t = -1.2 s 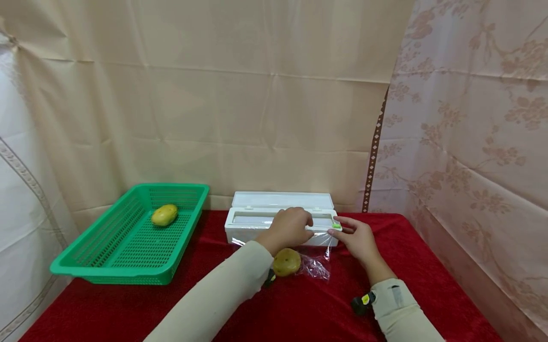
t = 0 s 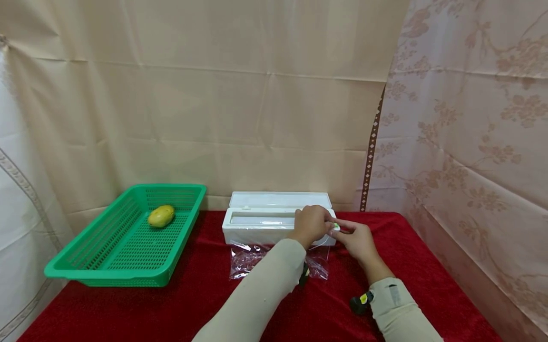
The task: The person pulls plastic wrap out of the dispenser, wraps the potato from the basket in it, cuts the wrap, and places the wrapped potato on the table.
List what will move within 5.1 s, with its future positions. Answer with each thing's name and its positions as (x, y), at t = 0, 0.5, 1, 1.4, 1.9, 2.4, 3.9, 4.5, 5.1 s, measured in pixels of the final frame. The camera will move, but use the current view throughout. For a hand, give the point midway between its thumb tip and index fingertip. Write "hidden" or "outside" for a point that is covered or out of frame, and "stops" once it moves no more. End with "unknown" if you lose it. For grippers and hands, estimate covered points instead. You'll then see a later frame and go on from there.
green sliding cutter: (336, 227) (334, 227) (331, 225) (329, 225) (326, 226) (319, 226) (289, 224) (284, 224) (280, 225)
left hand: (334, 224) (330, 227) (327, 226) (325, 226) (322, 226) (317, 226) (289, 225) (283, 225) (279, 224)

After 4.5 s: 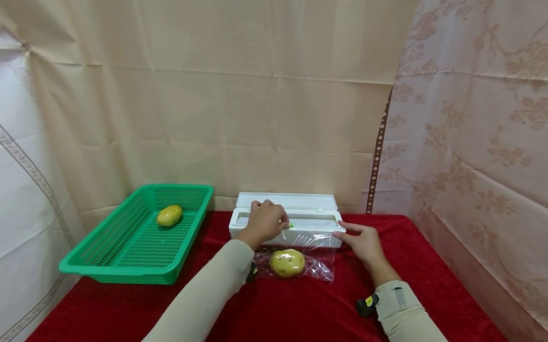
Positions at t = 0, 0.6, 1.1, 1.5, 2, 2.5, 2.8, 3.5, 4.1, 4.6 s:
green sliding cutter: (290, 225) (286, 225) (268, 223) (259, 224) (254, 224) (245, 224) (240, 223) (235, 224) stops
left hand: (289, 226) (285, 225) (267, 225) (259, 225) (253, 225) (243, 224) (240, 223) (234, 222) (244, 226) (246, 230)

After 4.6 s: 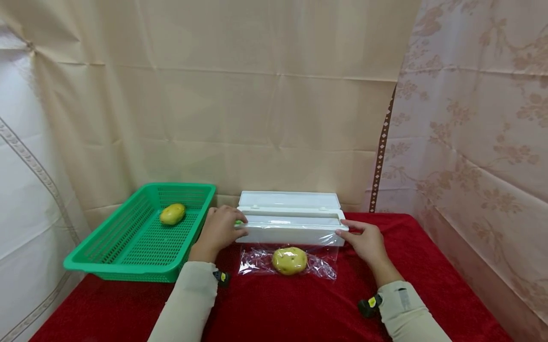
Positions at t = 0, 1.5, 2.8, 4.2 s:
clear plastic wrap sheet: (289, 257) (287, 261) (288, 261) (299, 273)
left hand: (249, 228) (241, 247) (256, 260) (281, 272)
right hand: (340, 226) (342, 257) (332, 247) (297, 255)

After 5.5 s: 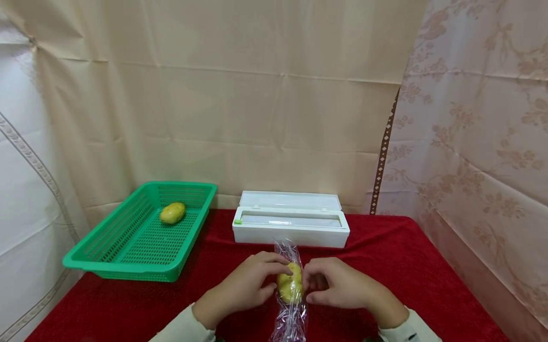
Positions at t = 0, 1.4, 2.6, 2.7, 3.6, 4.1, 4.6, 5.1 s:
clear plastic wrap sheet: (290, 290) (288, 284) (289, 276) stops
right hand: (306, 294) (299, 307) (302, 269) (301, 270) (298, 273) (295, 276) (298, 281) (299, 285)

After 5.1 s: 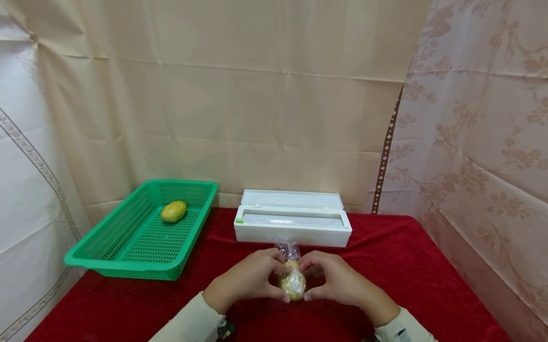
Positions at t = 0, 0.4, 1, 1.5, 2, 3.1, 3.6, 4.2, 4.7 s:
clear plastic wrap sheet: (292, 274) (292, 275) (300, 290) (301, 302) (297, 298) (298, 293) (297, 286) (296, 278) (295, 279)
right hand: (301, 284) (301, 285) (306, 276) (309, 295) (309, 295) (304, 291) (307, 291) (300, 281) (302, 279)

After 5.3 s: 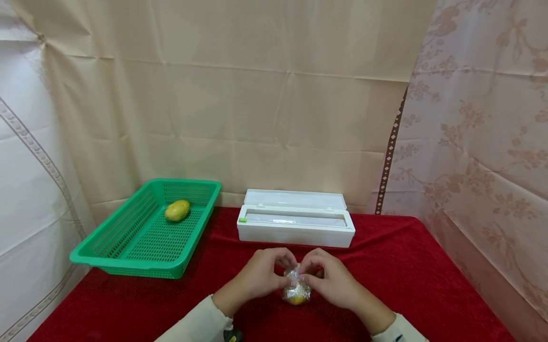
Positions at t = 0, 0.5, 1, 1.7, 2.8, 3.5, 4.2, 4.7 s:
yellow potato: (297, 288) (299, 288) (300, 287) (301, 280) (304, 255) (337, 235) (371, 245) (379, 255)
clear plastic wrap sheet: (297, 285) (299, 286) (300, 285) (301, 279) (304, 255) (337, 235) (371, 246) (379, 255)
left hand: (297, 275) (296, 272) (297, 280) (299, 280) (297, 243) (331, 231) (358, 237) (367, 245)
right hand: (300, 278) (300, 277) (302, 283) (306, 276) (307, 248) (344, 228) (378, 237) (386, 246)

